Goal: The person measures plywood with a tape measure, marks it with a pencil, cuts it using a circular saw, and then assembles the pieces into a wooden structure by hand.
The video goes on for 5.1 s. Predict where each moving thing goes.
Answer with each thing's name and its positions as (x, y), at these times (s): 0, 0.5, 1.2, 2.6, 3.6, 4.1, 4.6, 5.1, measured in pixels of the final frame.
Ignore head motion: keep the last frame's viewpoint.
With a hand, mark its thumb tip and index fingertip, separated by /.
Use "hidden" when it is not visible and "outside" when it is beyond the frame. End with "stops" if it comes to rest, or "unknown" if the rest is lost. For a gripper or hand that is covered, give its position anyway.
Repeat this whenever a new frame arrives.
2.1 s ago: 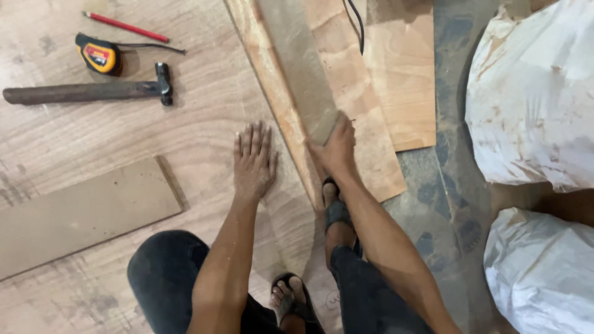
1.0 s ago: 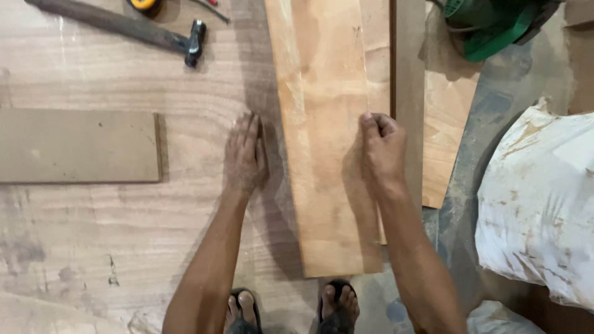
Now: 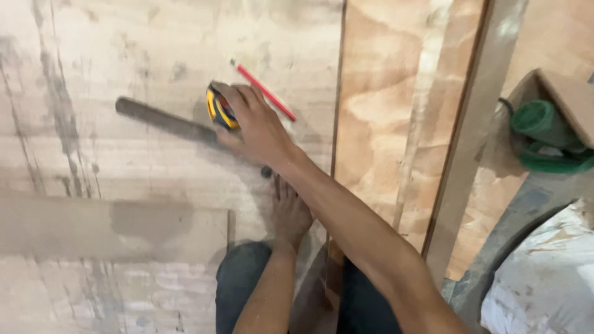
yellow and black tape measure: (222, 108) (392, 51) outside outside (453, 308) (429, 291) (415, 290) (419, 289)
left hand: (315, 195)/(302, 169) (361, 45)/(368, 47) (399, 0)/outside (396, 3)/outside (382, 328)/(397, 305) (311, 289)/(310, 284) (316, 294)/(312, 293) (319, 295)/(314, 296)
right hand: (218, 132)/(218, 84) (387, 44)/(390, 28) outside outside (460, 309)/(456, 309) (414, 297)/(422, 289) (402, 299)/(414, 293) (403, 299)/(417, 292)

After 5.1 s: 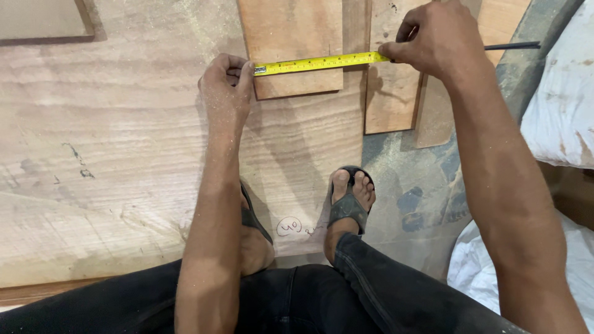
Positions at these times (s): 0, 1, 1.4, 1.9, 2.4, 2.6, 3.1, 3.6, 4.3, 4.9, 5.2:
light plywood plank: (292, 32) (292, 32) (292, 32) outside outside outside outside hidden hidden hidden hidden
yellow and black tape measure: (410, 45) (391, 51) (399, 36) (430, 55) (430, 55) (430, 55) hidden hidden hidden hidden hidden
left hand: (250, 63)/(245, 67) (235, 55)/(242, 70) (249, 61)/(240, 56) (295, 55)/(281, 48) (299, 48)/(293, 38) (295, 47)/(295, 39) (272, 155)/(282, 129) unknown
right hand: (385, 52)/(406, 40) (390, 20)/(396, 31) (387, 26)/(411, 1) (346, 43)/(367, 5) (322, 74)/(338, 30) (320, 66)/(336, 19) outside unknown

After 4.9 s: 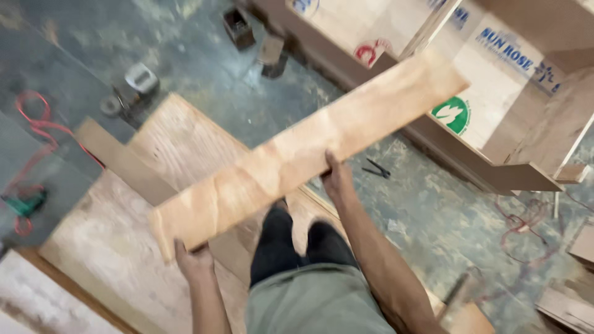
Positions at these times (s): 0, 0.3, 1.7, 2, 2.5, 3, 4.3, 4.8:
light plywood plank: (311, 148) (338, 56) outside outside outside outside outside outside
left hand: (176, 238)/(180, 227) (213, 144)/(215, 140) outside outside outside outside outside outside
right hand: (330, 151)/(328, 145) (351, 57)/(346, 57) outside outside outside stops

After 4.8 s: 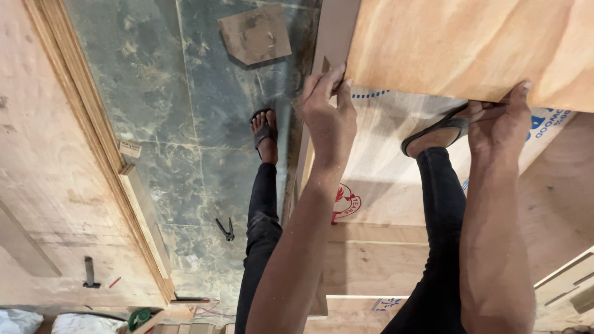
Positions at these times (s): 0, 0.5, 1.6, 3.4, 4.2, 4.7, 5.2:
light plywood plank: (497, 46) (477, 43) (484, 47) (488, 56) (571, 60) (560, 56) (550, 65)
left hand: (346, 81)/(342, 65) (349, 91)/(343, 84) (347, 81)/(340, 75) unknown
right hand: (533, 82)/(510, 67) (534, 82)/(513, 65) (532, 84)/(512, 71) (531, 83)/(512, 72) (532, 88)/(545, 94) (554, 97)/(571, 105) (544, 118)/(561, 108)

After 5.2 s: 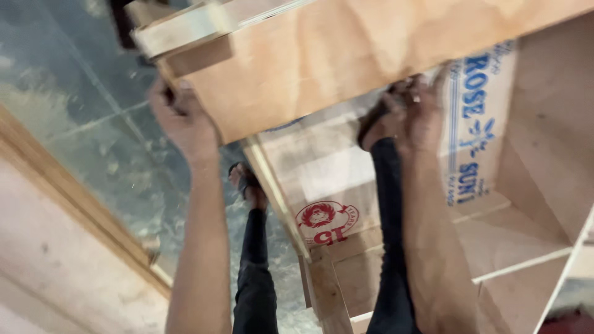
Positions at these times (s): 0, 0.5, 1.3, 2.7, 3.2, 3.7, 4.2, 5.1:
light plywood plank: (381, 46) (346, 52) (350, 68) (279, 69) (281, 69) (278, 71) (292, 71) (361, 46)
left hand: (186, 86)/(171, 76) (214, 150)/(211, 138) (215, 154)/(209, 142) (215, 146)/(206, 140) (214, 145)/(206, 140) (214, 144)/(205, 139) (195, 86)/(193, 86) (179, 87)/(162, 62)
right hand: (422, 84)/(447, 62) (419, 76)/(456, 57) (414, 72)/(463, 62) (342, 79)/(335, 83) (338, 80)/(333, 81) (336, 82)/(332, 81) (339, 82)/(335, 83) (331, 87)/(321, 88)

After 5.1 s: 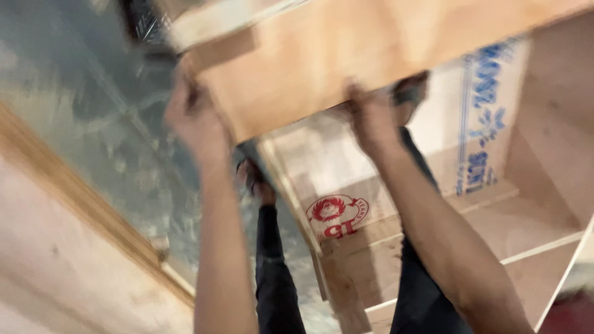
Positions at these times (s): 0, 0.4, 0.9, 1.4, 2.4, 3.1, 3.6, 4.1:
light plywood plank: (390, 42) outside outside outside outside outside outside outside
left hand: (204, 82)/(188, 57) (386, 38)/outside outside outside outside outside outside outside/(469, 332)
right hand: (355, 83)/(343, 83) (378, 70)/(360, 78) outside outside (577, 25)/(575, 10) outside (580, 132)/(559, 116) (426, 309)/(396, 243)

